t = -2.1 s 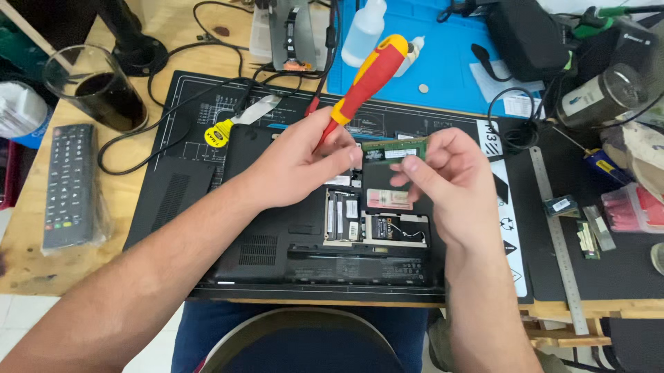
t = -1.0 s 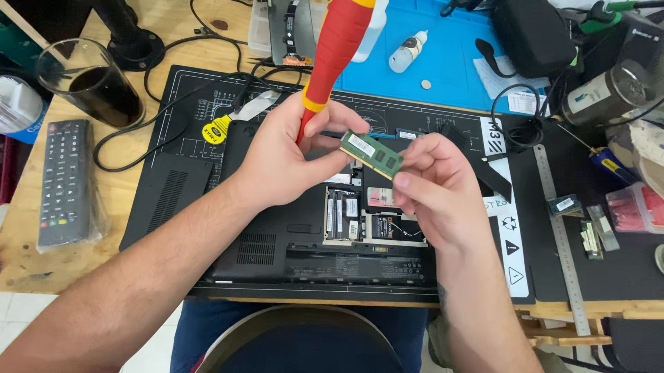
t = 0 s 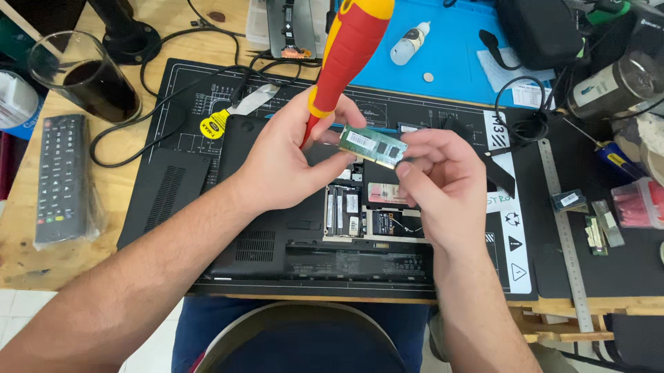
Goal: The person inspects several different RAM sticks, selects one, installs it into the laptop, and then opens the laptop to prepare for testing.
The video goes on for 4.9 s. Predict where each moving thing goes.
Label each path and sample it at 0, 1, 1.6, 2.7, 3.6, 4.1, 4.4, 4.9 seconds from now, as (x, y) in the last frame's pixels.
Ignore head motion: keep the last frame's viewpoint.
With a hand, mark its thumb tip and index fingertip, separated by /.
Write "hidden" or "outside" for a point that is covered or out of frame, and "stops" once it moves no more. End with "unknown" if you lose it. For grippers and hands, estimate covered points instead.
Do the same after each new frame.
red and yellow screwdriver: (342, 62) (319, 37) (324, 41) (320, 58) (325, 59) stops
green RAM stick with barcode label: (372, 146) (398, 111) stops
green RAM stick with cream tape: (596, 235) (596, 235) hidden (596, 233) (618, 218) (582, 198) (575, 196) (551, 191)
left hand: (350, 155)/(357, 116) (331, 118)/(314, 113) (326, 118)/(297, 113) (318, 129)/(290, 121) stops
right hand: (400, 166)/(405, 140) (416, 117)/(408, 102) (557, 168)/(560, 157) (592, 242)/(603, 238) (595, 229)/(641, 205) (556, 209)/(623, 182) (552, 207)/(613, 182) (533, 201)/(578, 190)

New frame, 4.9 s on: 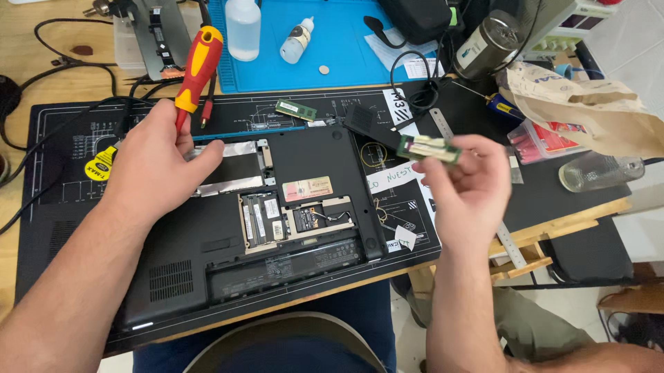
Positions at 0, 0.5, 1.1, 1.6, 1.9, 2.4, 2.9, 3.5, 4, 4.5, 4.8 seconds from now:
green RAM stick with cream tape: (430, 149) (424, 174) (498, 184) hidden hidden hidden hidden (492, 189) stops
dark blue RAM stick with white label: (472, 156) (472, 156) (472, 156) (474, 154) (487, 138) (479, 185) (466, 178) (511, 168) hidden hidden hidden
green RAM stick with purple-tipped label: hidden hidden hidden hidden (479, 157) (479, 157) (479, 157) (479, 157) (479, 156) (498, 143) hidden
right hand: (424, 162)/(453, 142) (430, 187)/(442, 189) (508, 191)/(508, 188) (461, 167)/(487, 138) (475, 150)/(491, 122) (535, 203)/(439, 172) (515, 198)/(417, 151) (499, 175)/(517, 154) (474, 161)/(468, 148) (498, 163)/(493, 172) (487, 184)/(488, 198)

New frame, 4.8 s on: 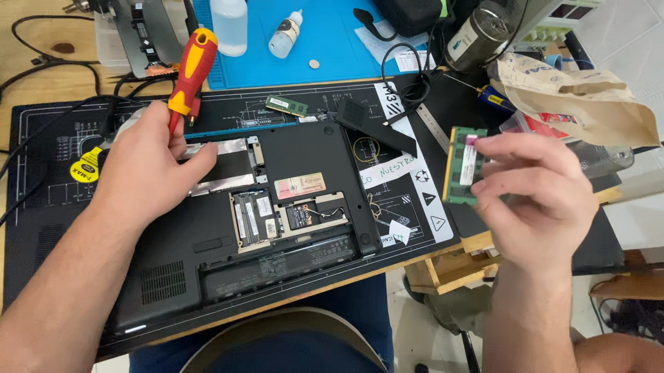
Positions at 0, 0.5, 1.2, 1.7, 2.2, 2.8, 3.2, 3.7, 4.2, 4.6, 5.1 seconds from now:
red and yellow screwdriver: (191, 76) (192, 75) (193, 76) (194, 76) (192, 77) (193, 77) (194, 79) (198, 77) (237, 103) (242, 104) (196, 78)
green RAM stick with purple-tipped label: hidden (389, 190) (379, 190) (378, 192) (324, 178) (230, 188) (221, 200) (207, 210) (214, 208) (208, 219) (199, 222)
left hand: (212, 148)/(175, 146) (212, 148)/(174, 144) (213, 149)/(177, 144) (214, 150)/(180, 141) (213, 149)/(179, 144) (213, 149)/(183, 141) (212, 149)/(184, 139) (214, 148)/(184, 139) (246, 196)/(213, 170) (251, 185)/(232, 161) (226, 148)/(191, 143)
right hand: (480, 175)/(480, 190) (425, 198)/(426, 215) (417, 198)/(419, 214) (405, 189)/(428, 178) (378, 168)/(388, 123) (298, 200)/(290, 205) (286, 201)/(285, 190) (274, 229)/(264, 207) (264, 232)/(251, 189) (273, 243)/(252, 182) (270, 242)/(250, 189)

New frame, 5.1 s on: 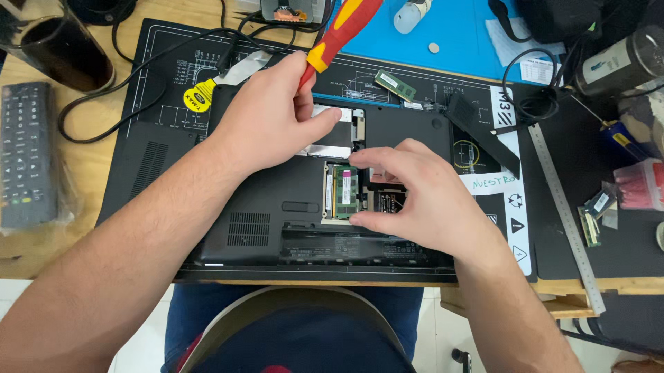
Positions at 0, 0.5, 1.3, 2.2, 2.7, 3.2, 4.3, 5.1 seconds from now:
green RAM stick with purple-tipped label: (345, 191) (345, 191) (387, 198) (369, 193) (388, 176) (395, 169) (447, 137) hidden
left hand: (337, 114)/(307, 100) (333, 112)/(307, 97) (332, 112)/(304, 97) (330, 113)/(303, 98) (331, 115)/(304, 98) (329, 114)/(304, 99) (328, 115)/(304, 100) (325, 108)/(299, 97)
right hand: (354, 222)/(350, 163) (356, 222)/(353, 165) (386, 159)/(374, 181) (372, 201)/(361, 193) (393, 171)/(382, 143) (399, 164)/(396, 143) (436, 150)/(436, 135) (410, 94)/(420, 80)

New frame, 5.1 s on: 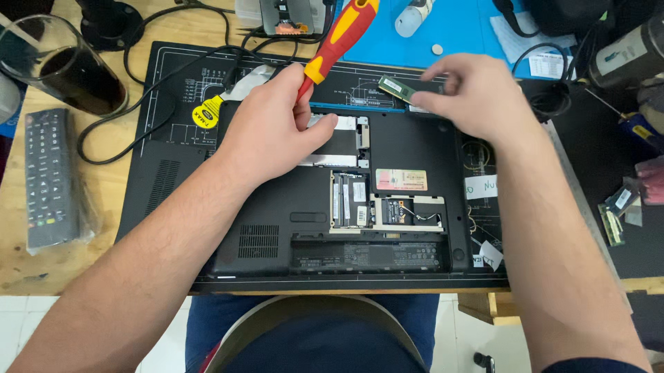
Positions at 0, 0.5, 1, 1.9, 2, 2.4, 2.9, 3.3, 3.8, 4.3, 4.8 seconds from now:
red and yellow screwdriver: (336, 44) (336, 39) outside outside stops
green RAM stick with barcode label: (398, 89) (396, 85) (379, 74) (353, 85) stops
green RAM stick with purple-tipped label: hidden hidden (424, 84) (418, 98) stops
left hand: (330, 120)/(304, 110) (329, 121)/(304, 110) (338, 102)/(287, 90) (318, 81)/(268, 76) stops
right hand: (415, 99)/(425, 84) (411, 94)/(409, 91) (373, 93)/(378, 89) (362, 107)/(365, 69) stops

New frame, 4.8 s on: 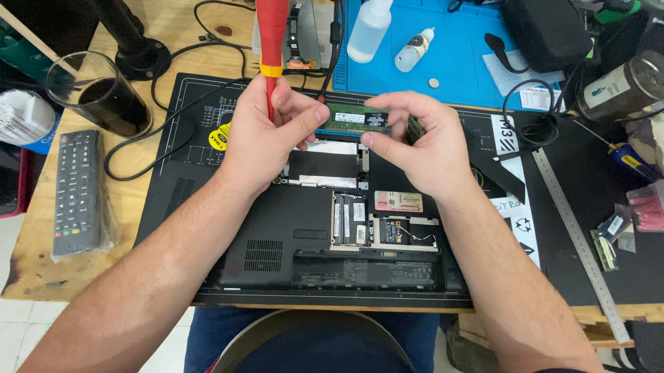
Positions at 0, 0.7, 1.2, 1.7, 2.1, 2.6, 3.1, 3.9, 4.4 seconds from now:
red and yellow screwdriver: (272, 41) (272, 43) (277, 45) (277, 45) (277, 47) (273, 46) (304, 52) (306, 54) (293, 60)
green RAM stick with barcode label: (356, 119) (353, 121) (348, 135) (347, 137) (346, 136) (346, 134) (379, 146) (375, 147) (369, 133)
left hand: (324, 111)/(281, 109) (323, 111)/(281, 109) (320, 121)/(292, 107) (318, 122)/(291, 109) (317, 123)/(280, 111) (319, 118)/(281, 110) (345, 148)/(301, 121) (341, 149)/(302, 124) (338, 142)/(298, 119)
right hand: (364, 135)/(369, 105) (366, 137)/(369, 106) (362, 158)/(364, 121) (362, 157)/(364, 123) (359, 157)/(360, 127) (358, 151)/(361, 123) (355, 164)/(351, 133) (348, 169)/(344, 135) (371, 135)/(371, 118)

